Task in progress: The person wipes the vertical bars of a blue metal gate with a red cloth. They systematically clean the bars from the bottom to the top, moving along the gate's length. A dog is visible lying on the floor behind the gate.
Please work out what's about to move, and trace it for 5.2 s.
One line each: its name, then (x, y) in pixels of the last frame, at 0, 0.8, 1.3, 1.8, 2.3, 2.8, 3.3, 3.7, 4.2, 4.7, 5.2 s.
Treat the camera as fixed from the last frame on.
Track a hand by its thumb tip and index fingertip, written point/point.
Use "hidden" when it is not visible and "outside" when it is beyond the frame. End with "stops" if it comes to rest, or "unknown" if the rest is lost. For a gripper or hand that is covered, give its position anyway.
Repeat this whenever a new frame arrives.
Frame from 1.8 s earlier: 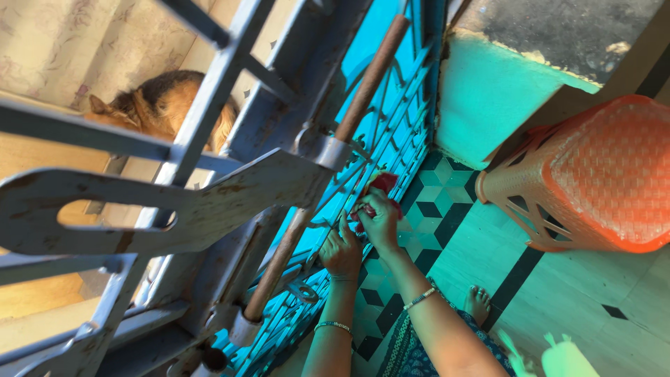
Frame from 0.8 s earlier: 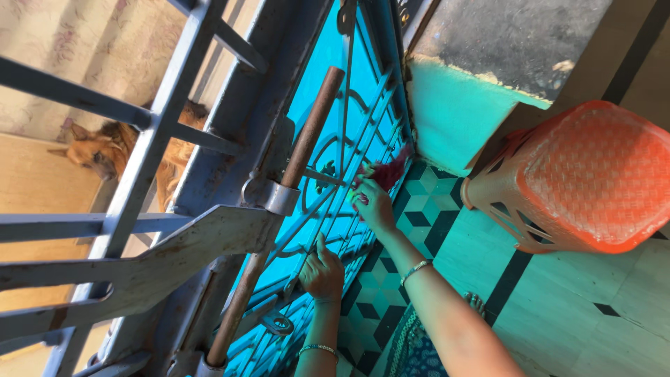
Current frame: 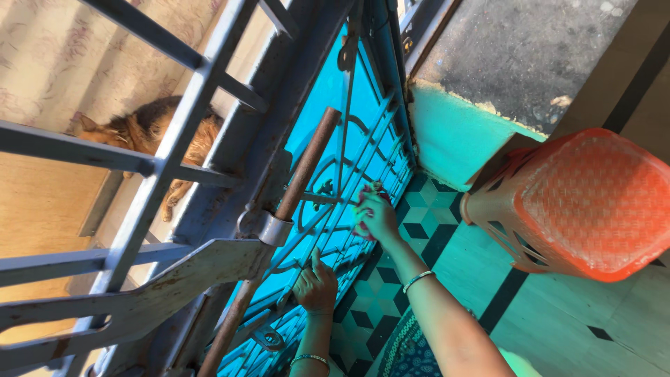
red and yellow cloth: (370, 199) (371, 186) (385, 168) (384, 164) (395, 242) (445, 256) (487, 226) (479, 141) (438, 54) (412, 13) (412, 53)
left hand: (317, 262)/(314, 249) (319, 264)/(314, 250) (319, 263)/(314, 251) (320, 266)/(314, 253) (325, 263)/(320, 246) (339, 268)/(328, 240) (337, 260)/(316, 233) (363, 264)/(343, 251) outside outside outside
right hand: (363, 216)/(361, 210) (367, 187)/(373, 176) (375, 169)/(381, 147) (376, 170)/(392, 145) (397, 234)/(405, 218) (445, 250)/(454, 232) (493, 216)/(506, 190) (485, 135)/(497, 107) (433, 63)/(443, 26) (389, 45)/(376, 37) (427, 37)/(400, 19)

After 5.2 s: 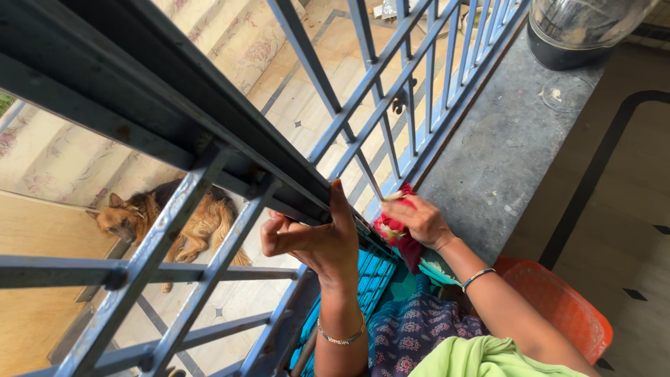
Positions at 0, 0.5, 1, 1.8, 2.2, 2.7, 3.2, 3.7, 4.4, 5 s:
red and yellow cloth: (396, 224) (396, 197) (413, 196) (379, 192) (357, 168) (382, 185) (357, 155) (370, 180) (382, 129) (387, 165)
left hand: (333, 181)/(284, 210) (329, 181)/(272, 212) (329, 187)/(273, 217) (329, 185)/(272, 220) (333, 186)/(277, 220) (332, 177)/(270, 210) (333, 170)/(270, 203) (332, 175)/(273, 205) stops
right hand: (407, 214)/(389, 204) (390, 214)/(389, 207) (417, 166)/(416, 162) (386, 187)/(385, 174) (357, 168)/(363, 150) (375, 195)/(379, 178) (347, 151)/(363, 132) (366, 184)/(373, 167) (378, 119)/(391, 97) (384, 164)/(395, 147)

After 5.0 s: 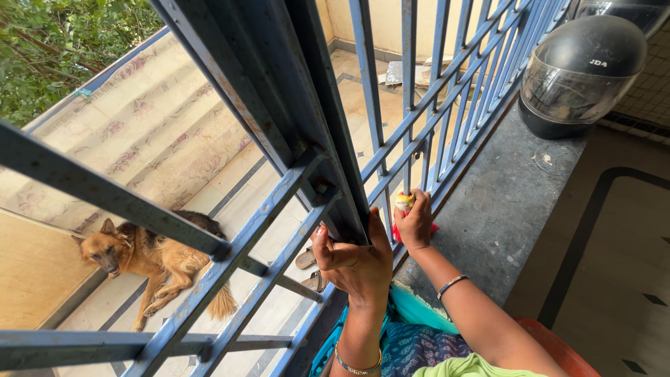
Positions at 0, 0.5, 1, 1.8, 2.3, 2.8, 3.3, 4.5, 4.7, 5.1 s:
red and yellow cloth: (403, 207) (412, 166) (427, 171) (451, 178) (434, 189) (445, 144) (446, 129) (424, 173) (436, 177) (429, 169)
left hand: (373, 212)/(320, 229) (372, 224)/(340, 237) (442, 160)/(429, 140) (427, 131)/(420, 111) (424, 127)/(419, 113) (426, 126)/(420, 110) (435, 187)/(446, 160) (367, 175)/(337, 183) (369, 175)/(328, 177) (378, 170)/(325, 171)
right hand: (399, 206)/(413, 191) (405, 162)/(425, 144) (427, 192)/(421, 177) (422, 130)/(435, 132) (427, 202)/(430, 185) (443, 134)/(450, 128) (452, 85)/(458, 73) (419, 149)/(424, 125) (433, 116)/(437, 113) (424, 124)/(434, 120)

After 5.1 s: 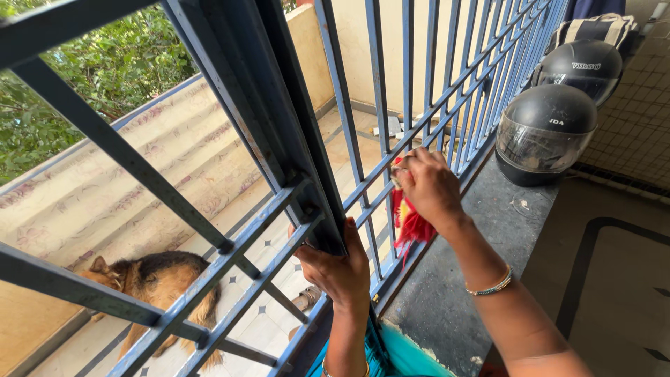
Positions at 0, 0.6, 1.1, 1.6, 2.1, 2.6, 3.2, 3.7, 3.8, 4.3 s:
red and yellow cloth: (406, 212) (383, 239) (358, 218) (365, 229) (367, 229) (367, 214) (378, 214) (400, 206) (403, 193) (387, 231)
left hand: (346, 216)/(293, 219) (344, 217)/(295, 220) (323, 230)/(304, 221) (321, 231)/(303, 223) (327, 234)/(306, 224) (330, 232)/(303, 222) (335, 231)/(305, 222) (350, 227)/(302, 223) stops
right hand: (399, 168)/(408, 165) (374, 194)/(380, 193) (352, 229)/(351, 221) (360, 242)/(351, 228) (358, 198)/(351, 186) (365, 206)/(350, 188) (379, 186)/(366, 175) (401, 164)/(389, 153) (405, 161)/(391, 150) (395, 179)/(376, 171)

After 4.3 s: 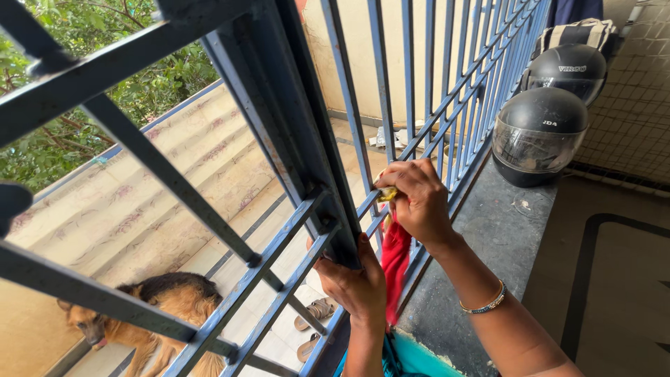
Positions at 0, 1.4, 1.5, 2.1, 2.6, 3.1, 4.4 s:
red and yellow cloth: (394, 241) (411, 189) (401, 183) (411, 183) (430, 157) (425, 183) hidden
left hand: (360, 236)/(313, 236) (371, 141)/(350, 127) (363, 133)/(364, 131) (355, 134)/(365, 151) (358, 133)/(364, 153) (358, 133)/(362, 151) (361, 139)/(364, 155)
right hand: (399, 190)/(380, 183) (420, 159)/(400, 148) (412, 166)/(398, 155) (417, 164)/(405, 154) (437, 126)/(425, 122) (425, 136)/(417, 131) unknown

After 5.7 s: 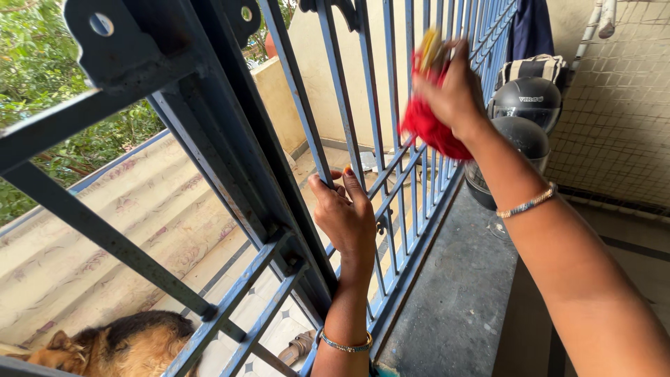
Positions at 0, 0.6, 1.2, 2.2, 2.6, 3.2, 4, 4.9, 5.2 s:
red and yellow cloth: (425, 107) (388, 73) (394, 120) (401, 157) (457, 163) (436, 184) (368, 188) (332, 137) (342, 166)
left hand: (346, 170)/(339, 177) (353, 167)/(340, 172) (355, 169)/(340, 170) (351, 168)/(338, 171) (352, 167)/(338, 170) (352, 170)/(336, 171) (336, 168)/(335, 173) (352, 183)/(315, 163) (351, 184)/(314, 164)
right hand: (413, 78)/(430, 50) (380, 32)/outside (390, 129)/(404, 107) (414, 154)/(407, 146) (409, 139)/(411, 134) (427, 130)/(430, 121) (378, 185)/(375, 182) (323, 120)/(326, 94) (332, 174)/(340, 154)

